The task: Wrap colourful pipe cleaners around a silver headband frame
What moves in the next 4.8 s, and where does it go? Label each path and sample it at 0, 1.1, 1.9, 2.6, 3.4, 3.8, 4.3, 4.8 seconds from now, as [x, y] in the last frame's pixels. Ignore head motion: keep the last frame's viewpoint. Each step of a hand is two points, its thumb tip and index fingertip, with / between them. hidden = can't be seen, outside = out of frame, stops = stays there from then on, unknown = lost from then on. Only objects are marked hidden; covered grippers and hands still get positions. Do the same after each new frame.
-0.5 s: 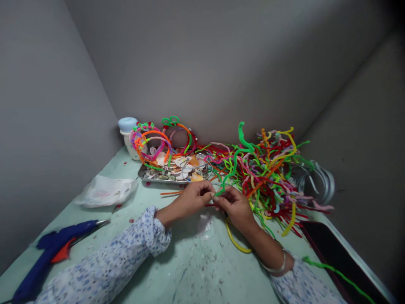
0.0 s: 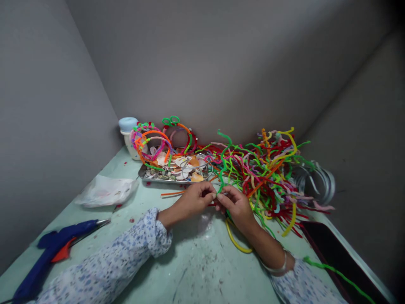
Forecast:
green pipe cleaner: [224, 162] [216, 166] [215, 165] [212, 168] [213, 173] [214, 174] [211, 172] [209, 174]
silver headband frame: [216, 197] [217, 198] [226, 189] [226, 188] [226, 189] [226, 190] [226, 191] [222, 188]
right hand: [217, 195]/[220, 197] [218, 196]/[219, 198] [230, 184]/[233, 177] [230, 186]/[229, 188] [222, 196]/[217, 189] [222, 196]/[217, 192] [221, 196]/[216, 191] [218, 194]/[216, 199]

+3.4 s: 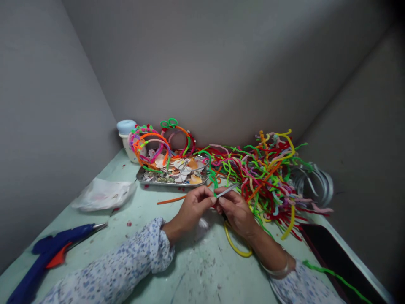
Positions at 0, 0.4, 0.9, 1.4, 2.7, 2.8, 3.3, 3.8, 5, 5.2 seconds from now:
green pipe cleaner: [212, 176] [212, 176] [210, 175] [207, 177] [209, 179] [209, 179] [217, 197] [217, 202] stops
silver headband frame: [225, 192] [225, 192] [224, 193] [220, 190] [218, 189] [218, 189] [211, 186] [211, 186] stops
left hand: [219, 199]/[215, 202] [219, 198]/[214, 203] [217, 200]/[214, 204] [213, 197]/[212, 199] [209, 195]/[211, 196] [209, 195]/[212, 196] [206, 191]/[208, 191] [205, 192]/[207, 193] stops
right hand: [220, 199]/[216, 191] [220, 198]/[216, 194] [220, 199]/[215, 194] [217, 197]/[215, 201] [211, 202]/[212, 194] [211, 200]/[211, 196] [221, 199]/[217, 207] [219, 197]/[212, 200] [210, 209]/[208, 207] [212, 203]/[214, 204]

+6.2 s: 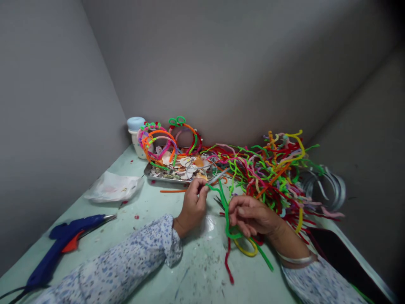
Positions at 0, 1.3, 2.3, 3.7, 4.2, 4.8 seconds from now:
green pipe cleaner: [227, 215] [243, 226] [234, 231] [210, 232] stops
silver headband frame: [217, 177] [225, 197] stops
left hand: [206, 186]/[208, 188] [221, 199]/[224, 202] [219, 205]/[219, 203] [220, 202]/[216, 208] [220, 202]/[220, 206] [220, 200]/[216, 207]
right hand: [238, 209]/[231, 211] [231, 189]/[227, 193] [228, 192]/[223, 196] stops

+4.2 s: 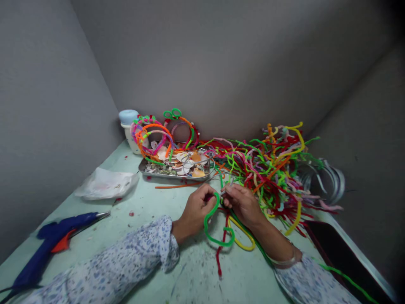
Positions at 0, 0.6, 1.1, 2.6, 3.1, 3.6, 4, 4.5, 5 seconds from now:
green pipe cleaner: [207, 228] [206, 227] [197, 225] [193, 214] [162, 171] [181, 203] [178, 192] [181, 176] [185, 184]
silver headband frame: [222, 192] [222, 192] [220, 193] [215, 175] [208, 172] [224, 190] [221, 193] [220, 194] [224, 191]
red pipe cleaner: [222, 243] [222, 243] [222, 243] [223, 234] [250, 223] [227, 233] [224, 230] stops
left hand: [217, 197]/[217, 201] [217, 195]/[213, 202] [219, 195]/[212, 202] [213, 182]/[206, 190] [202, 173]/[200, 181] [220, 193]/[215, 201] [220, 191]/[218, 199] [218, 192]/[215, 202] [217, 194]/[215, 189]
right hand: [226, 187]/[222, 191] [226, 187]/[222, 193] [225, 187]/[222, 194] [223, 194]/[218, 203] [226, 206]/[221, 221] [228, 187]/[223, 188] [224, 188]/[223, 195] [223, 189]/[222, 196] [229, 184]/[227, 189]

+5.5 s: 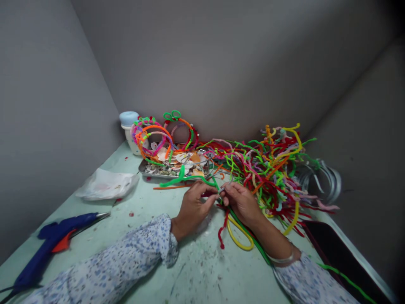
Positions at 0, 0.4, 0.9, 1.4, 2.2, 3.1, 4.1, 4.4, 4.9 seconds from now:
green pipe cleaner: [187, 178] [183, 173] [182, 171] [184, 172] [186, 175] [188, 180] stops
silver headband frame: [221, 191] [222, 191] [222, 192] [222, 192] [222, 192] [222, 192] [222, 193] [221, 193] [217, 183]
left hand: [216, 195]/[217, 194] [217, 194]/[218, 192] [218, 195]/[218, 192] [218, 196]/[220, 193] [217, 195]/[217, 192] [216, 194]/[216, 195] [217, 195]/[217, 198] [216, 195]/[216, 199] [211, 187]/[211, 189]
right hand: [225, 185]/[224, 191] [225, 185]/[223, 192] [226, 186]/[225, 192] [226, 187]/[225, 193] [226, 187]/[225, 193] [226, 187]/[224, 193] [224, 187]/[223, 193] [223, 188]/[221, 194] [215, 196]/[215, 185]

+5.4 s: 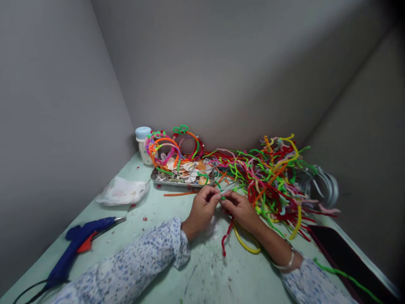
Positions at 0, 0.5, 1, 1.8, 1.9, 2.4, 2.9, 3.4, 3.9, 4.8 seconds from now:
green pipe cleaner: [212, 184] [217, 202] [225, 205] stops
left hand: [220, 194]/[220, 197] [217, 190]/[216, 194] [222, 195]/[221, 201] [222, 199]/[223, 203] [222, 199]/[224, 203] [221, 196]/[223, 202] [220, 203]/[223, 200] [220, 201]/[222, 198] stops
right hand: [221, 199]/[220, 199] [221, 202]/[220, 198] [232, 190]/[226, 192] [232, 190]/[228, 194] [232, 190]/[228, 195] [232, 189]/[228, 197] [233, 189]/[228, 193] [233, 189]/[227, 192] [232, 189]/[228, 193] [232, 190]/[228, 195]

